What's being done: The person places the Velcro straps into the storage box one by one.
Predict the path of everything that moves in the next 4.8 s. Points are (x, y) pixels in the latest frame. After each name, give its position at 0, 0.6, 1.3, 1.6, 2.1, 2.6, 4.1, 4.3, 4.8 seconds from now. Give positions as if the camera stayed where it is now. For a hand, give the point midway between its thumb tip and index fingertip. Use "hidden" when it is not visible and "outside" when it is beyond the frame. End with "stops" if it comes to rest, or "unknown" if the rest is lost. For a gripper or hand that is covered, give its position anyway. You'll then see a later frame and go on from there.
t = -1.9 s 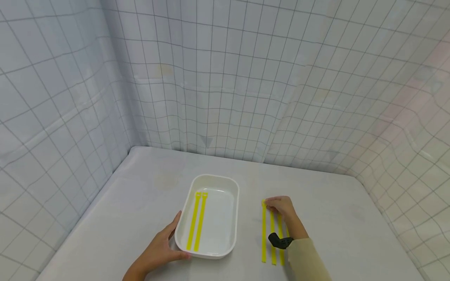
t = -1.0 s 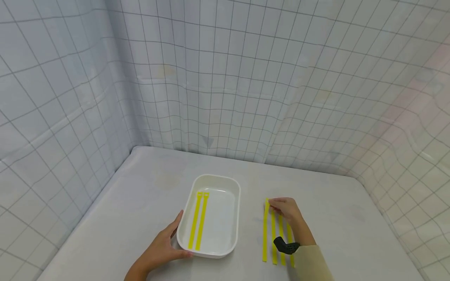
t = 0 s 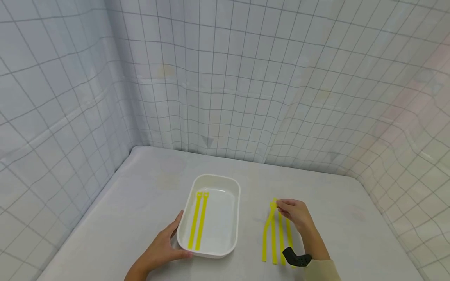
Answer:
yellow Velcro strap: (266, 229) (267, 230) (270, 230) (271, 230) (273, 231) (275, 232) (281, 237) (280, 239) (271, 211)
right hand: (269, 201) (272, 201) (277, 205) (279, 205) (281, 207) (284, 210) (291, 214) (292, 213) (286, 186)

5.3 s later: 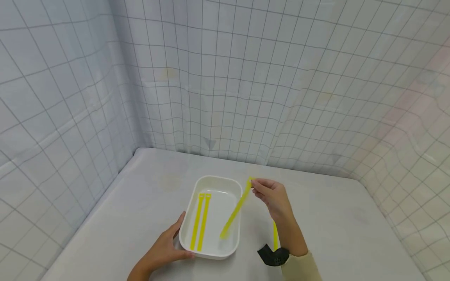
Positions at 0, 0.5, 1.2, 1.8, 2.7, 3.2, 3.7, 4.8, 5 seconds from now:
yellow Velcro strap: (237, 209) (219, 220) (213, 221) (212, 221) stops
right hand: (245, 182) (222, 192) (213, 191) (210, 192) (209, 195) (209, 196) (209, 197) (218, 190) (224, 191)

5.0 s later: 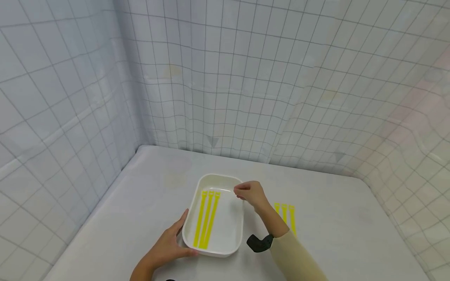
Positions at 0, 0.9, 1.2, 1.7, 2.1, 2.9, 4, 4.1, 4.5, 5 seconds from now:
yellow Velcro strap: (277, 209) (277, 209) (277, 209) (277, 209) (277, 209) (277, 209) (287, 231) stops
right hand: (227, 189) (254, 199) (260, 203) (271, 205) (274, 204) (272, 200) (270, 205) (270, 205) (272, 202) (275, 204)

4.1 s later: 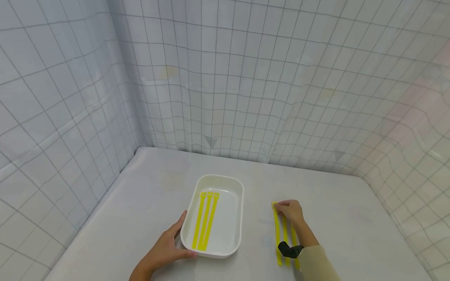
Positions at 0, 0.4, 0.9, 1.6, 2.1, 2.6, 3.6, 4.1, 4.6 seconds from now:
yellow Velcro strap: (278, 233) (277, 233) (277, 232) (278, 232) (280, 231) (282, 231) (287, 233) (281, 215) (256, 205)
right hand: (269, 206) (271, 202) (274, 204) (274, 201) (279, 201) (281, 201) (288, 204) (285, 189) (262, 178)

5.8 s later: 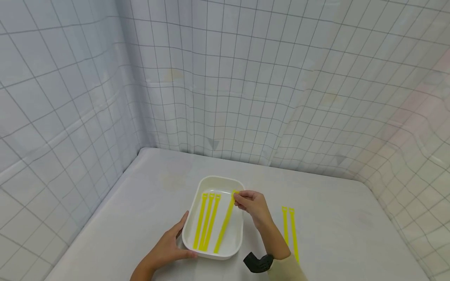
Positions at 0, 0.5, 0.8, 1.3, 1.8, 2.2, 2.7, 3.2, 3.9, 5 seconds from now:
right hand: (227, 195) (224, 193) (222, 192) (220, 191) (220, 190) (219, 191) (218, 193) (218, 195) (220, 196) (246, 194)

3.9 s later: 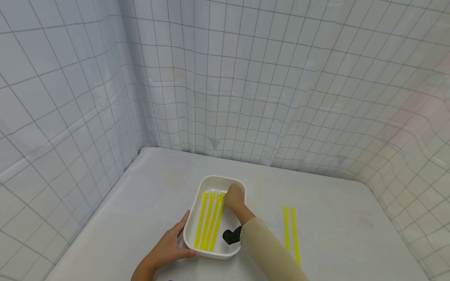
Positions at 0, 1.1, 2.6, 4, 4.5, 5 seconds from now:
right hand: (221, 195) (247, 194) (286, 205) (278, 206) (278, 207) (280, 210)

